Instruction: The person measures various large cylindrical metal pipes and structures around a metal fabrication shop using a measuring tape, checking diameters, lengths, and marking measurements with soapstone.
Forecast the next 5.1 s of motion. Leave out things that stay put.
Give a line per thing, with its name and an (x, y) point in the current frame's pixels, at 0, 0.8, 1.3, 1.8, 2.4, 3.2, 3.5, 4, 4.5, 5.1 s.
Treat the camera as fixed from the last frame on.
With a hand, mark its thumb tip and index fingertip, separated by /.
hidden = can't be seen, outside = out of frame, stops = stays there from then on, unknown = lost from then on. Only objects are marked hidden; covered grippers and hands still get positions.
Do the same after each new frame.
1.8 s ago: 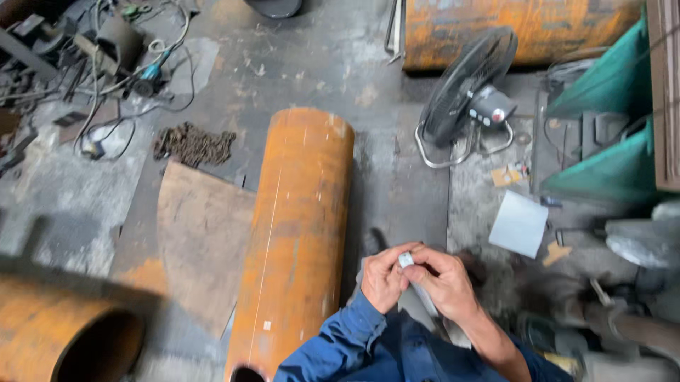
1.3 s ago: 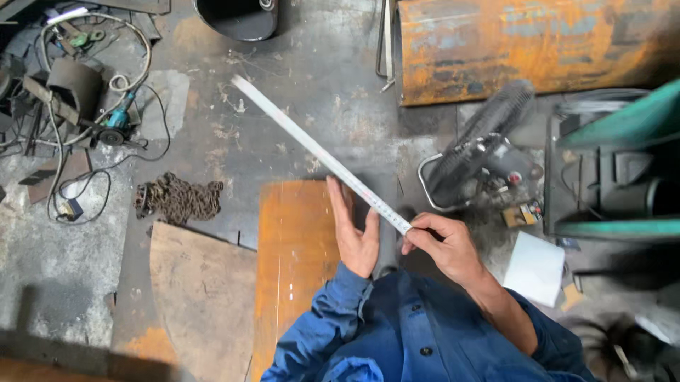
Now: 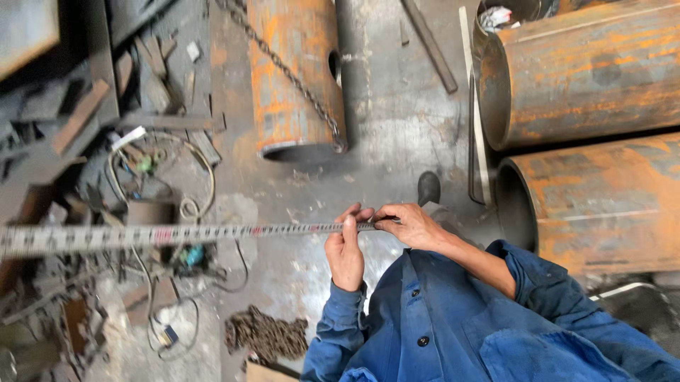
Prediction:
steel measuring tape blade: (255, 230) (314, 8) outside outside (440, 16) (444, 9) stops
grey-white work glove: (495, 17) (495, 17) (495, 17) (495, 17) (489, 39) (488, 27) (495, 33) (510, 24) (511, 33) (496, 17)
left hand: (347, 220)/(354, 205) outside/(357, 9) outside outside (443, 15)/(444, 20) (455, 13)/(457, 21) (457, 14)/(459, 21) (460, 15)/(462, 22) stops
right hand: (379, 224)/(376, 219) (385, 29)/(385, 26) outside (510, 19)/(512, 19) (501, 41)/(517, 37) (485, 38)/(497, 28) (500, 45)/(503, 44) (492, 41)/(493, 44) (490, 43)/(488, 47) (502, 30)/(499, 28)

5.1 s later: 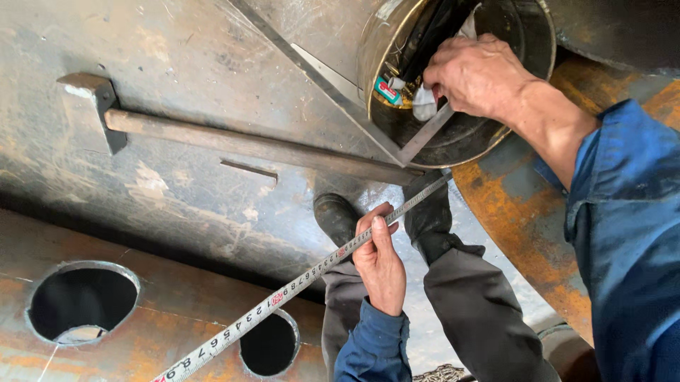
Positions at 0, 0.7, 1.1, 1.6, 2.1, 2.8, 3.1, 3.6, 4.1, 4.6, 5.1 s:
steel measuring tape blade: (331, 260) (334, 258) (329, 262) (324, 242) (300, 228) (299, 227) (293, 232) (270, 237) outside outside outside
grey-white work glove: (425, 102) (416, 87) (416, 87) (434, 41) (438, 44) (439, 36) (439, 36) (439, 36) (439, 36) (439, 36) hidden
left hand: (377, 220)/(389, 208) (380, 217)/(393, 205) (379, 218)/(391, 207) (387, 215)/(400, 203) (382, 216)/(395, 206) (384, 217)/(397, 208) (379, 220)/(392, 209) (367, 259)/(376, 246) outside outside outside
right hand: (451, 91)/(439, 91) (436, 61)/(475, 7) (431, 72)/(433, 58) (462, 46)/(498, 11) (435, 65)/(459, 76) (479, 57)/(468, 49) (451, 69)/(436, 66) (404, 286)/(404, 259) outside outside outside

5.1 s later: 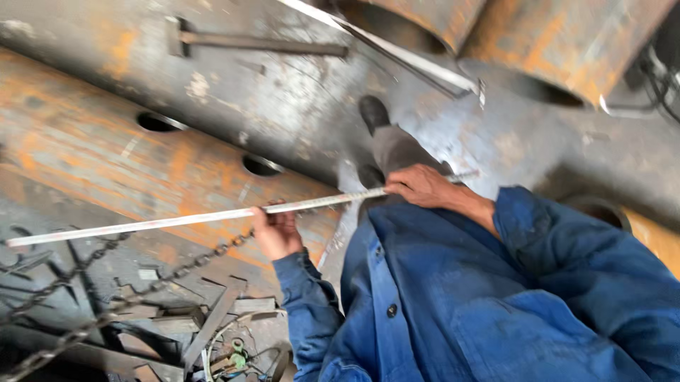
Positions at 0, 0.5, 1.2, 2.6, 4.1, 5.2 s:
steel measuring tape blade: (271, 209) (324, 279) (401, 263) (314, 246) (318, 115) (313, 153)
left hand: (253, 213)/(265, 208) (291, 279)/(296, 268) (381, 244)/(389, 238) (304, 237)/(314, 227) (300, 122)/(311, 113) (281, 156)/(290, 148)
right hand: (388, 189)/(391, 189) (417, 275)/(419, 269) (458, 301)/(455, 293) (337, 260)/(331, 251) (342, 106)/(338, 107) (338, 148)/(336, 146)

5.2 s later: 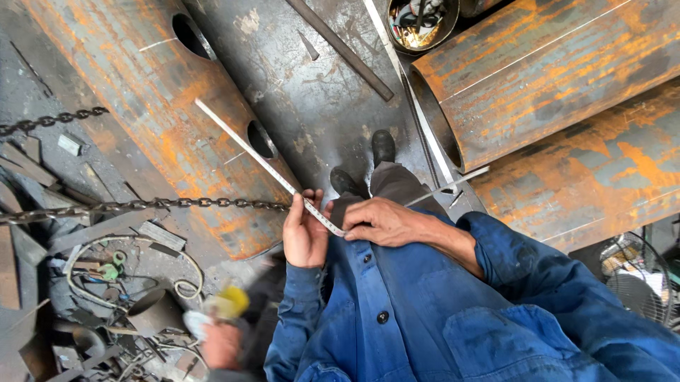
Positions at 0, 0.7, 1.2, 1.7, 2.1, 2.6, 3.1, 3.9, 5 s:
steel measuring tape blade: (324, 221) (302, 223) (285, 232) (241, 246) (228, 261) (217, 271) (209, 281) (201, 296) (226, 305)
left hand: (296, 199)/(306, 196) (286, 215)/(297, 213) (284, 231)/(294, 227) (257, 258)/(271, 256) (246, 274)/(257, 268) (236, 295)/(254, 294) (235, 294)/(248, 292) (228, 304)/(241, 304) (213, 301)/(224, 293)
right hand: (347, 241)/(345, 234) (323, 245)/(321, 236) (314, 265)/(316, 260) (288, 274)/(290, 268) (283, 280)/(284, 277) (273, 284)/(278, 283) (262, 297)/(270, 298) (253, 308)/(265, 307) (246, 321)/(259, 314)

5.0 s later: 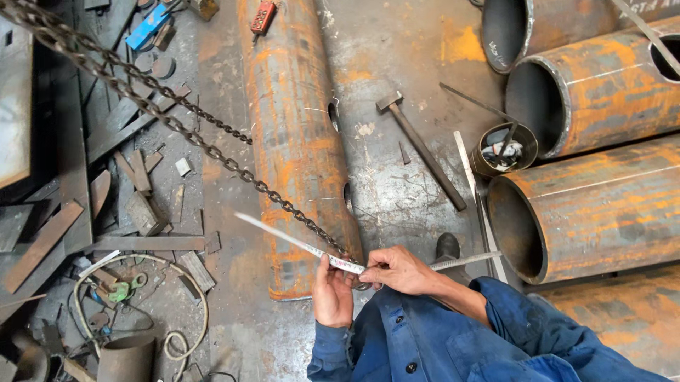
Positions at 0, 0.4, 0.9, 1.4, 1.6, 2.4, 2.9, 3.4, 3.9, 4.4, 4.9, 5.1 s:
steel measuring tape blade: (340, 263) (347, 285) (348, 290) (346, 284) (350, 289) (355, 286) (353, 279) (353, 285) (360, 283) (313, 254) (272, 300) (288, 305)
left hand: (322, 261)/(334, 259) (327, 256)/(335, 257) (352, 265)/(363, 264) (323, 264)/(331, 268) (334, 268)/(345, 264) (350, 267)/(358, 264) (342, 265)/(354, 261) (338, 274)/(350, 267) (351, 267)/(360, 262) (313, 271)/(306, 261) (283, 289)/(286, 289) (287, 298)/(286, 292)
right hand: (363, 277)/(373, 279) (361, 300)/(360, 296) (357, 295)/(356, 293) (369, 289)/(367, 284) (365, 303)/(359, 298) (354, 298)/(349, 291) (361, 283)/(361, 276) (363, 291)/(361, 284) (361, 298)/(355, 288) (362, 272)/(361, 264) (362, 276)/(351, 252) (366, 285)/(353, 260)

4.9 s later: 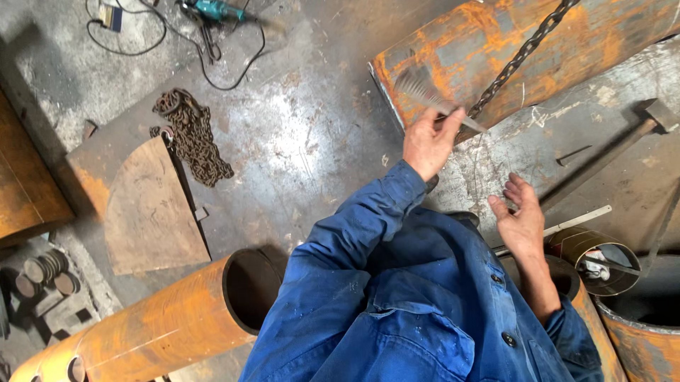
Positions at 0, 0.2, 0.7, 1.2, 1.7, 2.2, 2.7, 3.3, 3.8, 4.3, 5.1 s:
steel measuring tape blade: (438, 104) (429, 121) (526, 143) (607, 160) outside hidden hidden hidden hidden hidden hidden
left hand: (462, 116)/(456, 117) (441, 119)/(440, 112) (457, 131)/(449, 131) (509, 178)/(504, 178) (657, 185)/(643, 184) outside outside outside outside outside outside
right hand: (489, 200)/(512, 175) (476, 203)/(496, 177) (490, 213)/(510, 190) (569, 231)/(589, 220) outside outside outside outside outside outside outside

